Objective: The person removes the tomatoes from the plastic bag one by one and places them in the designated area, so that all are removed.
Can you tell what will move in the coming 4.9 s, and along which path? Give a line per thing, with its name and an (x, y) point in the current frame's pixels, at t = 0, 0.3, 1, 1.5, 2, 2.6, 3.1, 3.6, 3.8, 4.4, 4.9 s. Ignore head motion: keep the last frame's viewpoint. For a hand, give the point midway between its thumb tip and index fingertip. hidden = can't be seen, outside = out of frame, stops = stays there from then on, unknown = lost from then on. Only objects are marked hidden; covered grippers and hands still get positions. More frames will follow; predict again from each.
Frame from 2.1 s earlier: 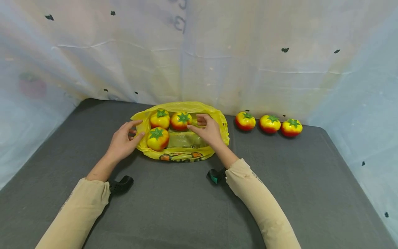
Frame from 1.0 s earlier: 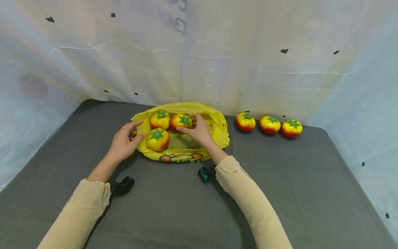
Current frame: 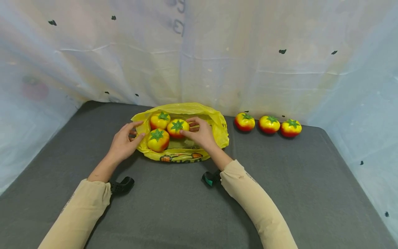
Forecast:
yellow-red tomato: (178, 129) (180, 130) (190, 133) (200, 132) (213, 131) (227, 129) (236, 132) (241, 137) (242, 139) (246, 141) (247, 142)
right hand: (180, 126) (182, 128) (192, 131) (203, 130) (217, 130) (231, 128) (241, 131) (245, 135) (246, 137) (249, 139) (252, 134)

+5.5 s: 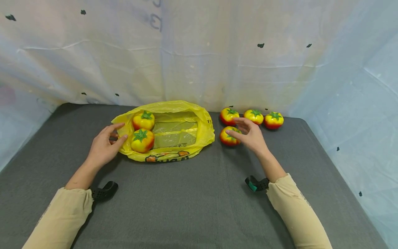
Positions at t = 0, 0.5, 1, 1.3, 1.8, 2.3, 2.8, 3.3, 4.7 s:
yellow-red tomato: (142, 140) (142, 140) (142, 140) (142, 140) (142, 140) (142, 140) (142, 140) (143, 141) (151, 139)
right hand: (228, 125) (216, 122) (201, 123) (192, 127) (178, 131) (168, 133) (155, 136) (145, 138) (151, 138)

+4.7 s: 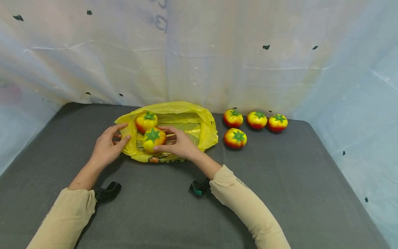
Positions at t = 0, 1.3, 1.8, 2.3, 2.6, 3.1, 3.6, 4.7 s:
yellow-red tomato: (154, 140) (179, 138) (186, 137) (193, 134) (198, 128) (208, 122) (221, 116) (248, 116)
right hand: (154, 138) (179, 137) (186, 135) (194, 131) (199, 127) (208, 120) (222, 115) (250, 115)

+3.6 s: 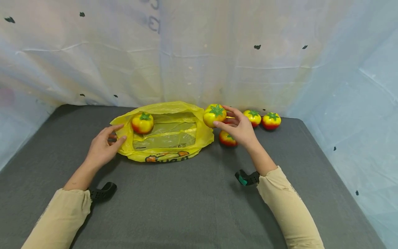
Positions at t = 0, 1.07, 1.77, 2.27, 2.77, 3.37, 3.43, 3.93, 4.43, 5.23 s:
yellow-red tomato: (215, 116) (241, 115) (250, 121) (253, 129) (252, 134) stops
right hand: (216, 114) (243, 114) (254, 121) (256, 128) (256, 133) (256, 135) (256, 135) (259, 134) (263, 125) (242, 117)

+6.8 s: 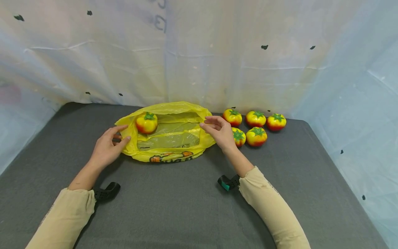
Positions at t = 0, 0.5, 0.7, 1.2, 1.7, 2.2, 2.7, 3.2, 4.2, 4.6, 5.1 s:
yellow-red tomato: (146, 123) (146, 123) (146, 123) (146, 123) (146, 123) (146, 123) (146, 123) (147, 124) (146, 130) (147, 132) (153, 134)
right hand: (201, 121) (187, 121) (182, 121) (171, 122) (161, 124) (152, 123) (147, 121) (144, 122) (143, 129) (144, 131) (151, 133)

